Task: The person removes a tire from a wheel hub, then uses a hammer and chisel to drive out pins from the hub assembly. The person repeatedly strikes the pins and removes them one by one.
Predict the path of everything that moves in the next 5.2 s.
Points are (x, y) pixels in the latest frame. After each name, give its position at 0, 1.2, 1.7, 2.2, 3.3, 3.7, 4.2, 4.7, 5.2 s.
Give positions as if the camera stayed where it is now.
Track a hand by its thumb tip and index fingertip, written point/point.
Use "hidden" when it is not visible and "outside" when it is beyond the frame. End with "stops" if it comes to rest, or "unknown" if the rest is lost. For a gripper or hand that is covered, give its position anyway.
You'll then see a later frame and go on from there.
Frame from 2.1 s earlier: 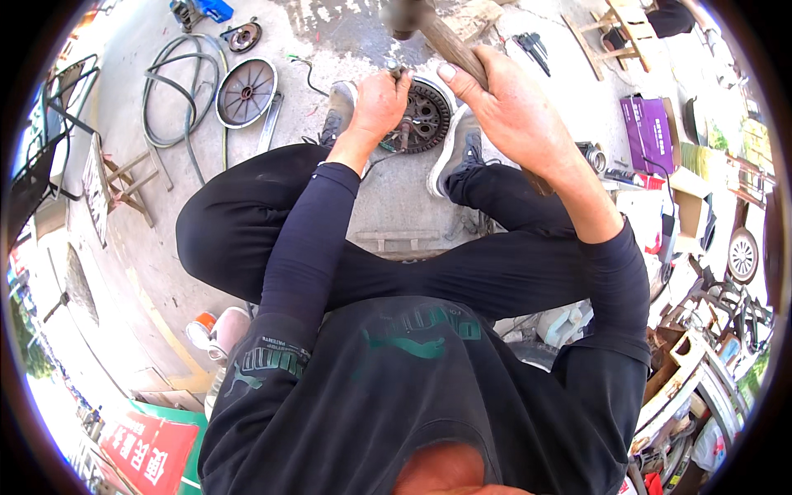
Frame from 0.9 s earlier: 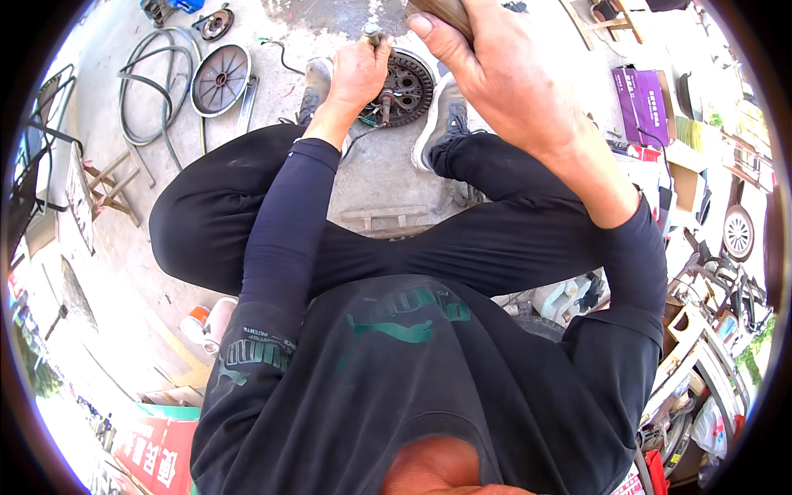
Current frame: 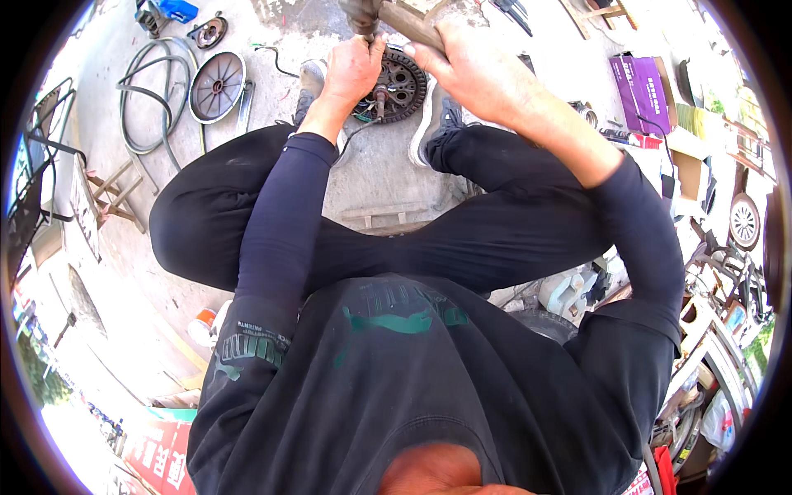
ball-peen hammer with wooden handle: (423, 33) (429, 21) (436, 5) (437, 7) (435, 11) (441, 7) (426, 28) (430, 11) (458, 9)
right hand: (412, 51)/(440, 46) (415, 32)/(446, 36) (430, 21)/(455, 29) (420, 10)/(446, 11) (425, 29)/(456, 38) (429, 15)/(456, 23) (419, 33)/(444, 33) (417, 31)/(442, 36) (443, 10)/(468, 30)

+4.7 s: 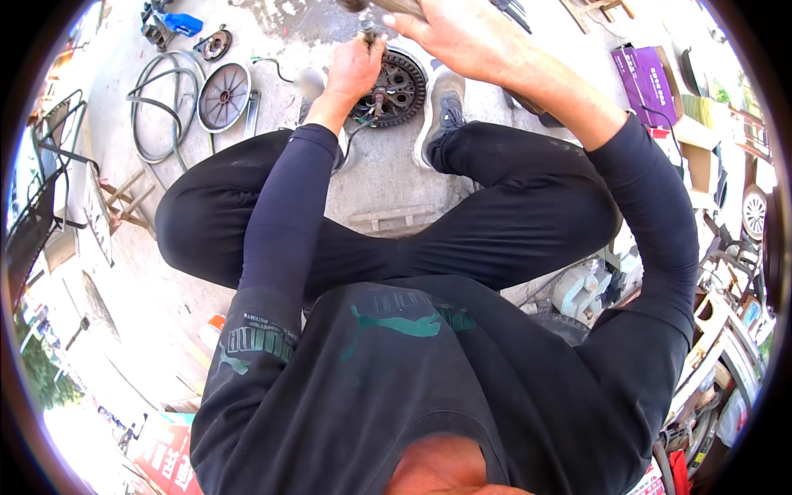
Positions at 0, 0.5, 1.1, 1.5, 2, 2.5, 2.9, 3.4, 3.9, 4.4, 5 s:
ball-peen hammer with wooden handle: (411, 9) (439, 4) (527, 60) (530, 75) (527, 87) (519, 77) (511, 71) (505, 65) outside outside outside
long steel punch rod: (370, 42) (362, 46) (280, 38) (312, 83) (332, 86) (333, 82) (343, 61) (339, 48) (352, 45) (362, 34) (369, 33)
left hand: (384, 38)/(373, 46) (376, 37)/(370, 49) (284, 34)/(289, 46) (316, 99)/(308, 85) (330, 97)/(322, 90) (342, 100)/(336, 78) (358, 62)/(353, 60) (362, 45)/(360, 45) (363, 39)/(360, 48) (373, 33)/(365, 41) (379, 34)/(371, 41)
right hand: (399, 29)/(427, 33) (423, 6)/(452, 25) (518, 63)/(521, 78) (523, 78)/(527, 96) (521, 91)/(524, 109) (512, 81)/(515, 100) (504, 76)/(507, 92) (498, 68)/(500, 85) outside/(457, 8) (361, 1)/(398, 3) outside

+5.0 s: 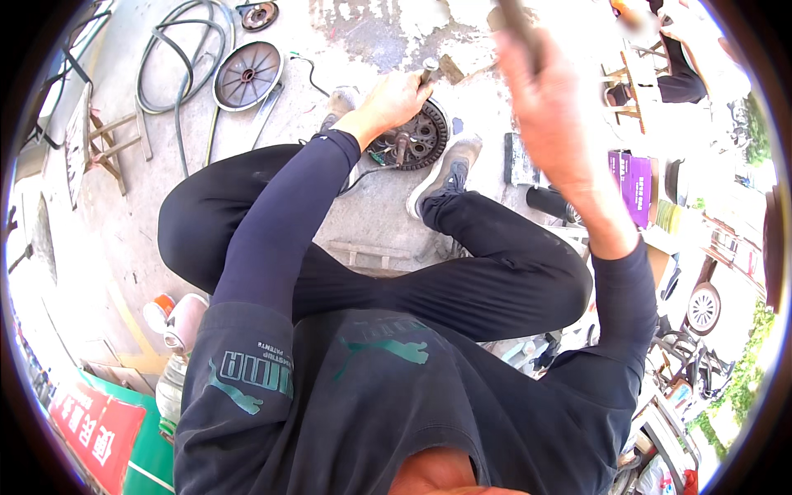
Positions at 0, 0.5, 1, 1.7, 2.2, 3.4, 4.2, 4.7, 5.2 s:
ball-peen hammer with wooden handle: (527, 43) (495, 66) (487, 82) (525, 74) (553, 70) (536, 154) (535, 150) (533, 141) (529, 135)
long steel punch rod: (423, 80) (423, 78) (425, 82) (422, 81) (413, 70) (387, 124) (393, 116) (402, 112) (399, 111)
left hand: (433, 86)/(420, 87) (431, 82)/(421, 85) (434, 84)/(424, 84) (434, 84)/(419, 85) (429, 55)/(416, 68) (394, 128)/(388, 129) (402, 124)/(394, 121) (421, 107)/(410, 110) (418, 107)/(411, 105)
right hand: (483, 52)/(503, 62) (480, 72)/(503, 80) (468, 75)/(475, 72) (520, 46)/(531, 42) (531, 52)/(536, 74) (530, 156)/(525, 171) (531, 153)/(524, 167) (527, 142)/(519, 155) (524, 135)/(517, 151)

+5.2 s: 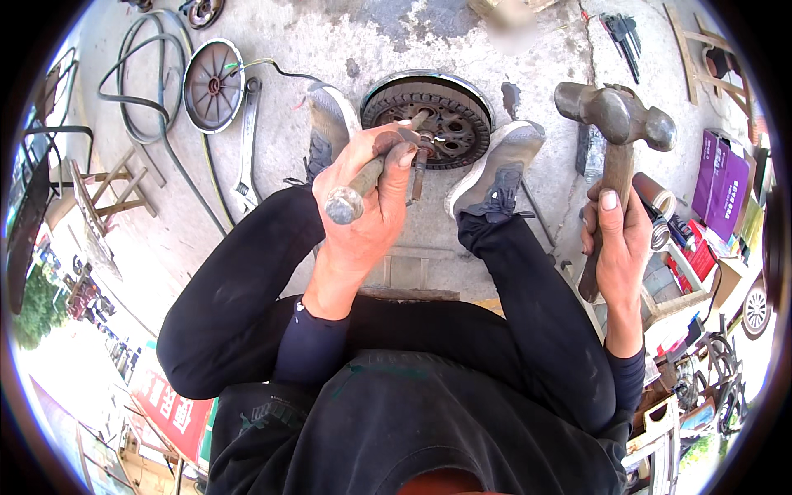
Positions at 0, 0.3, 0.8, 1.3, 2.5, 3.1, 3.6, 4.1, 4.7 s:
ball-peen hammer with wooden handle: (616, 177) (626, 167) (568, 308) (556, 299) (518, 327) (552, 431) (542, 309) (548, 391) (575, 340)
long steel punch rod: (381, 161) (395, 142) (432, 136) (436, 111) (428, 115) (427, 110) (425, 109) (423, 101) (395, 87)
left hand: (414, 146)/(402, 138) (427, 130)/(419, 127) (458, 134)/(434, 121) (460, 121)/(433, 110) (452, 119)/(431, 109) (452, 118)/(431, 112) (452, 117)/(431, 111) (450, 107)/(425, 107) (419, 73)/(405, 75)
right hand: (608, 187)/(592, 195) (610, 186)/(593, 189) (514, 348)/(570, 287) (507, 329)/(555, 286) (464, 355)/(537, 311) (468, 459)/(544, 379) (483, 335)/(558, 279) (483, 418)/(556, 355) (513, 375)/(570, 311)

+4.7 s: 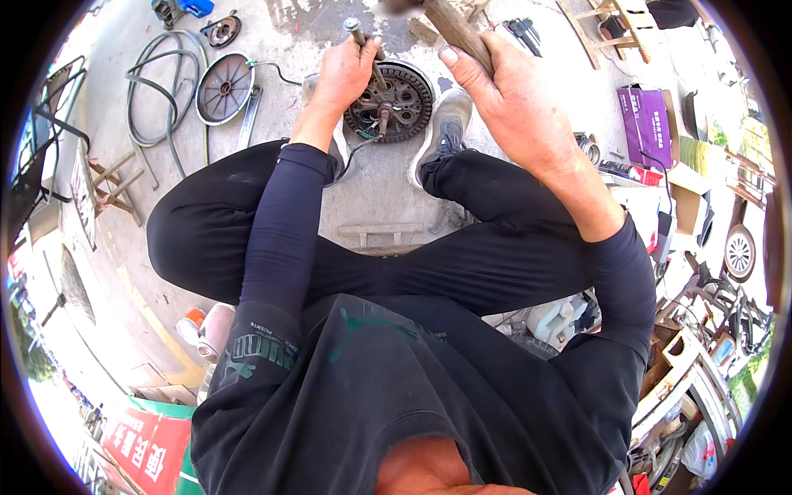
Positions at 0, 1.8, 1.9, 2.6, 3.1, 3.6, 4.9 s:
ball-peen hammer with wooden handle: (473, 49) outside outside (463, 32) (472, 43) (504, 94) (488, 117)
long steel punch rod: (368, 54) (384, 53) (384, 53) (381, 55) (379, 49) (303, 40) (535, 29)
left hand: (382, 41)/(373, 51) (398, 50)/(387, 54) (398, 52)/(386, 56) (397, 52)/(384, 59) (393, 47)/(383, 56) outside (395, 114)/(378, 127)
right hand: (446, 57)/(476, 67) (416, 8)/(450, 7) outside (416, 41)/(451, 38) (437, 44)/(469, 52) (497, 99)/(517, 105) outside/(515, 9)

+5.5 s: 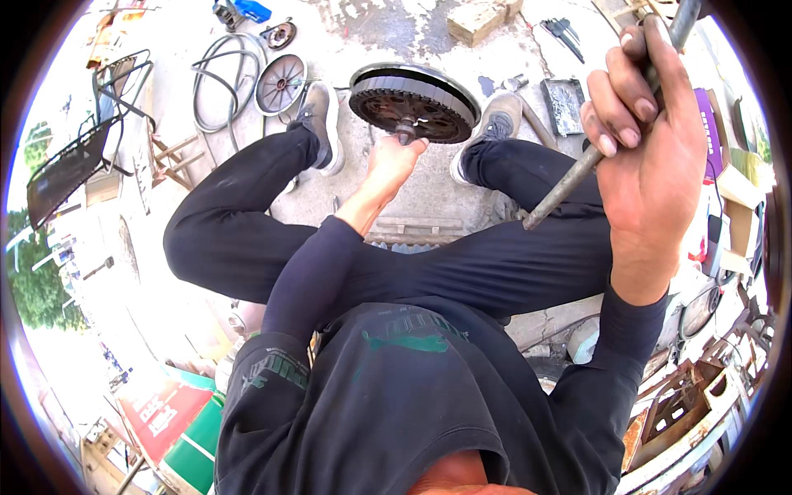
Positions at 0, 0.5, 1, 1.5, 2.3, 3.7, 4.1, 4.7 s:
long steel punch rod: (631, 114) (609, 96) (543, 65) (567, 55) (574, 41) (463, 52) stops
hub motor assembly with axle and cable: (413, 105) (369, 99) (365, 120) (375, 118) (418, 84) (421, 71) (420, 81) (423, 85)
left hand: (423, 144)/(411, 152) (389, 173)/(396, 159) (379, 190)/(397, 175) (385, 186)/(381, 182) (431, 111)/(416, 117) (440, 93)/(441, 94) (441, 102)/(444, 104) (441, 99)/(424, 108)
right hand: (650, 25)/(624, 38) (616, 36)/(581, 46) (536, 20)/(514, 40) (574, 20)/(548, 33) (581, 30)/(559, 44) (452, 51)/(449, 50) (450, 51)/(448, 60) (454, 50)/(453, 56)

